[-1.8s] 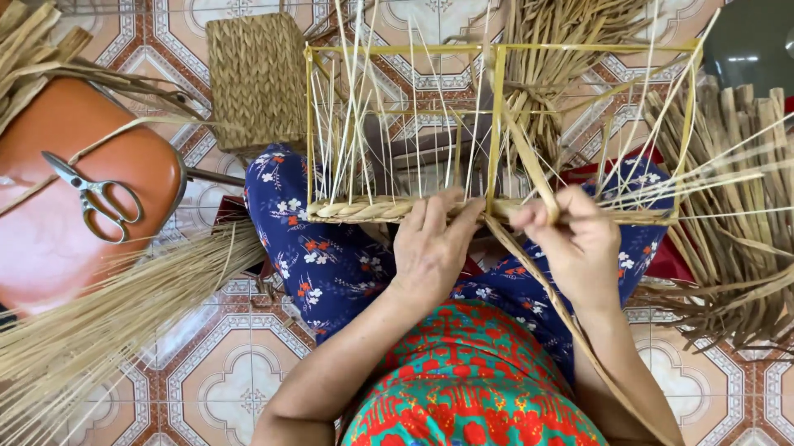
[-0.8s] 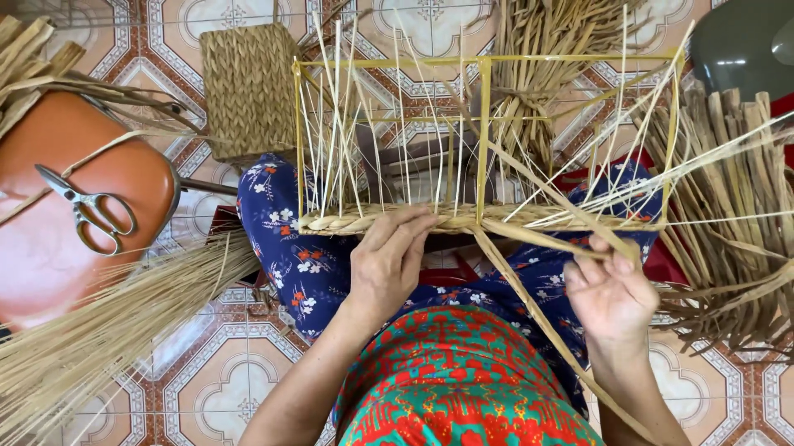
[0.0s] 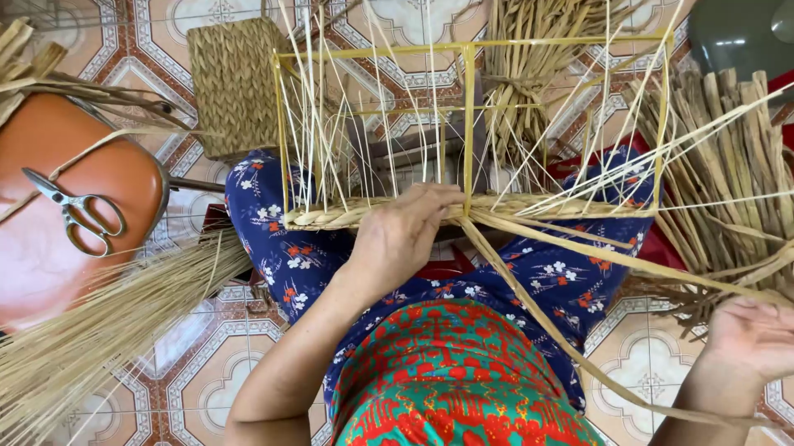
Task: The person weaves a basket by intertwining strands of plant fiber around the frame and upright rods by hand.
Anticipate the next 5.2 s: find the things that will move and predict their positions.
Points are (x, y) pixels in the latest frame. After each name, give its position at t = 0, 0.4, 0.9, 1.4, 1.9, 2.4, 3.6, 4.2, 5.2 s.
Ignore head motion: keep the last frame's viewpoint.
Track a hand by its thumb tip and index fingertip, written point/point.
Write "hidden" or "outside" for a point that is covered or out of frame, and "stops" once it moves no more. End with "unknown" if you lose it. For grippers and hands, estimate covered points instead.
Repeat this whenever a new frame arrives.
long dried fiber strand: (555, 334) (500, 319) (643, 235) (577, 131) (582, 233) (573, 244) (580, 267) (574, 288) (619, 240)
short dried fiber strand: (633, 263) (562, 246) (547, 242) (518, 256) (528, 262) (524, 259) hidden hidden hidden
left hand: (440, 212)/(459, 196) (455, 224)/(479, 200) (485, 226)/(486, 218) (480, 200)/(477, 196) (479, 216)/(494, 193) (489, 201)/(497, 195) (493, 218)/(493, 201) (491, 219)/(492, 202) (485, 218)/(479, 196)
right hand: outside/(791, 318) (515, 322)/(512, 272) (650, 209)/(611, 189) (535, 220)/(522, 214) (742, 255)/(709, 259) (566, 238)/(583, 227) (573, 206)/(568, 201) (562, 197)/(563, 199) (571, 243)/(581, 230)

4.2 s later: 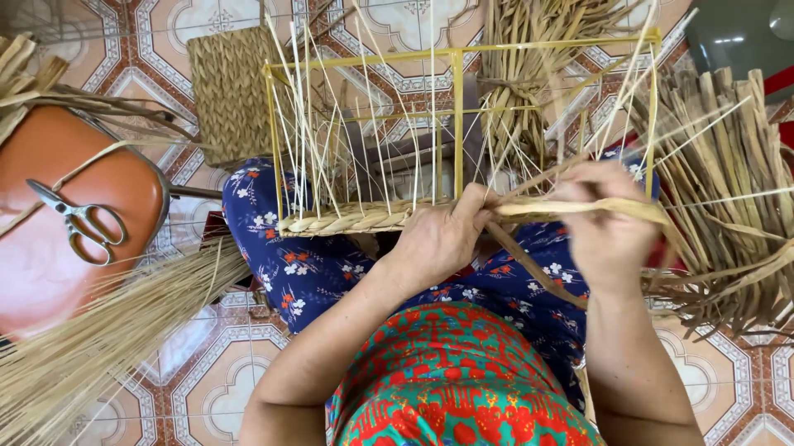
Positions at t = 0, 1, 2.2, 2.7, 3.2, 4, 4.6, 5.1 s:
partly woven basket with yellow frame and upright rods: (459, 144) (459, 141) (457, 145) (455, 136) (450, 141) (447, 148) (442, 147) (444, 140)
left hand: (489, 215)/(490, 198) (482, 214)/(475, 192) (512, 208)/(513, 193) (531, 210)/(540, 198) (508, 226)/(500, 198) (520, 228)/(521, 215) (530, 209)/(528, 208) (537, 192)/(528, 196)
right hand: (560, 191)/(560, 193) (570, 237)/(579, 223) (632, 215)/(612, 216) (584, 240)/(599, 218) (548, 265)/(573, 231) (535, 209)/(538, 191) (641, 239)/(599, 211) (563, 217)/(579, 213)

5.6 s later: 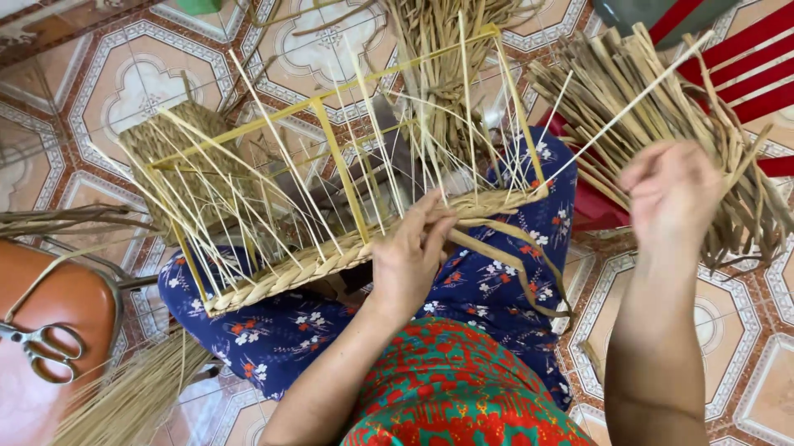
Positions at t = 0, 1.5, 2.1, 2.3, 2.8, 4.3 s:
long broad yellowish fiber strand: hidden (697, 145) (612, 268) (633, 267) (626, 257) (619, 264)
left hand: (451, 221)/(438, 193) (451, 266)/(438, 228) (444, 259)/(441, 244) (450, 236)/(444, 219) (443, 246)/(437, 242) (463, 235)/(465, 221)
right hand: (664, 149)/(657, 164) (685, 210)/(665, 186) (495, 261)/(498, 246) (508, 244)/(507, 229) (472, 230)/(471, 206) (490, 214)/(480, 191)

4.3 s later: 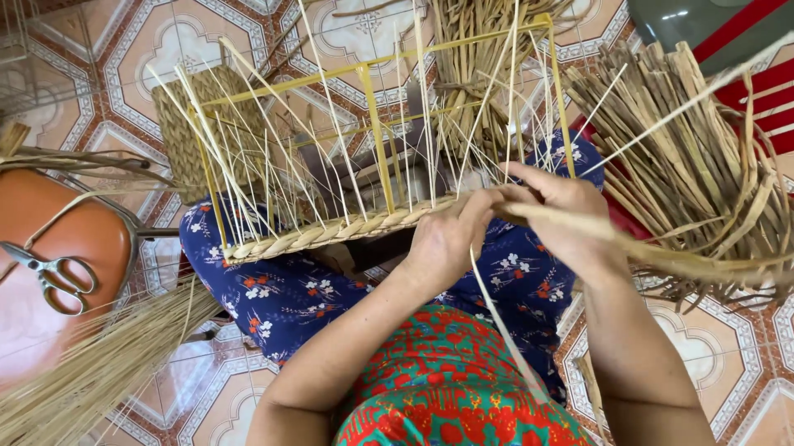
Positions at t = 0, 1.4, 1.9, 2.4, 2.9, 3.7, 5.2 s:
long broad yellowish fiber strand: (645, 251) (653, 283) (660, 137) (670, 169) (676, 196) (669, 211) (672, 238)
left hand: (488, 209)/(492, 194) (498, 209)/(491, 180) (509, 193)/(502, 188) (504, 197)/(504, 185) (517, 190)/(520, 184) (525, 202)/(516, 171) (534, 182)/(527, 169)
right hand: (517, 193)/(509, 170) (531, 246)/(539, 229) (545, 204)/(548, 189) (574, 171)/(573, 166) (593, 201)/(596, 170) (532, 248)/(539, 227) (686, 157)/(682, 164)

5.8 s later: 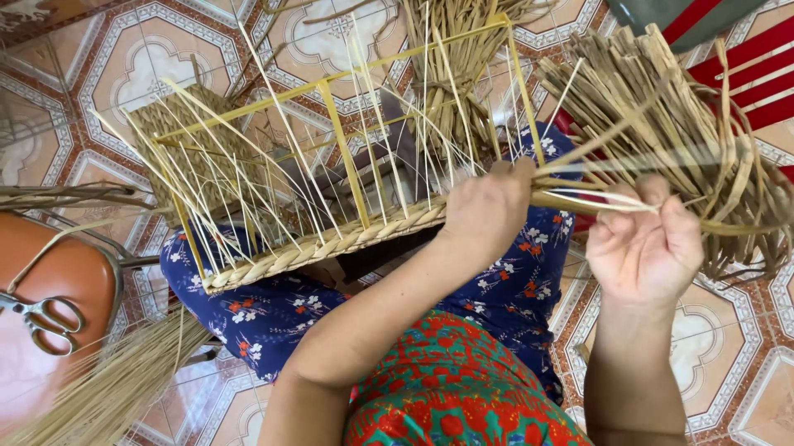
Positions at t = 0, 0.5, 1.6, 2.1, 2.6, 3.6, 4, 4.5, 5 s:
long broad yellowish fiber strand: (695, 225) (695, 230) (680, 243) (618, 238) (685, 186) (657, 79) (552, 45) (507, 46) (500, 51)
left hand: (521, 183)/(516, 179) (546, 176)/(534, 181) (532, 178)/(524, 173) (533, 170)/(526, 162) (544, 188)/(534, 180) (536, 175)/(522, 172) (542, 195)/(532, 194) (526, 162)/(505, 158) (523, 161)/(512, 153)
right hand: (670, 195)/(651, 202) (569, 193)/(603, 189) (561, 216)/(574, 202) (607, 258)/(609, 224) outside unknown

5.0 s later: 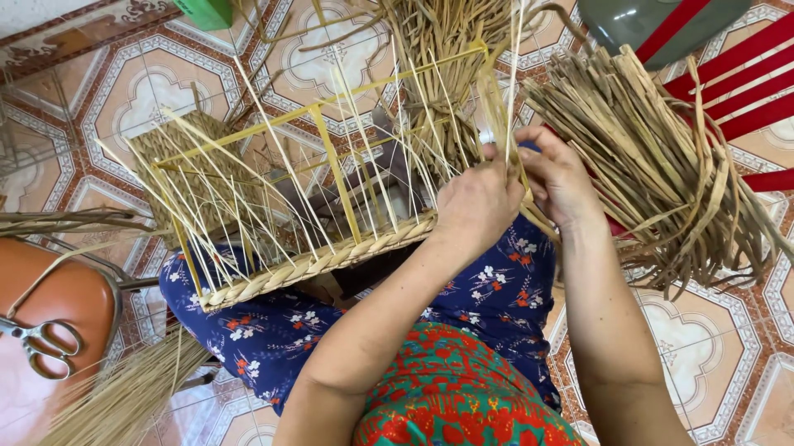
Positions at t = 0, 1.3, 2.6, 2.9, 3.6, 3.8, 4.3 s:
partly woven basket with yellow frame and upright rods: (344, 186) (347, 178) (296, 155) (360, 125) (354, 205) (339, 212) (312, 230)
long broad yellowish fiber strand: (493, 68) (630, 200) (550, 92) (451, 31) (394, 427) (398, 425) outside
left hand: (517, 175)/(507, 167) (505, 215)/(530, 191) (484, 53)/(461, 33) (241, 64)/(240, 97) (243, 348)/(225, 329) (236, 346)/(221, 337) (215, 347)/(221, 332)
right hand: (524, 153)/(519, 139) (673, 192)/(673, 192) (548, 173)/(540, 161) (547, 119)/(512, 85) (511, 238)/(513, 197) (523, 253)/(536, 226) (332, 381)/(302, 355)

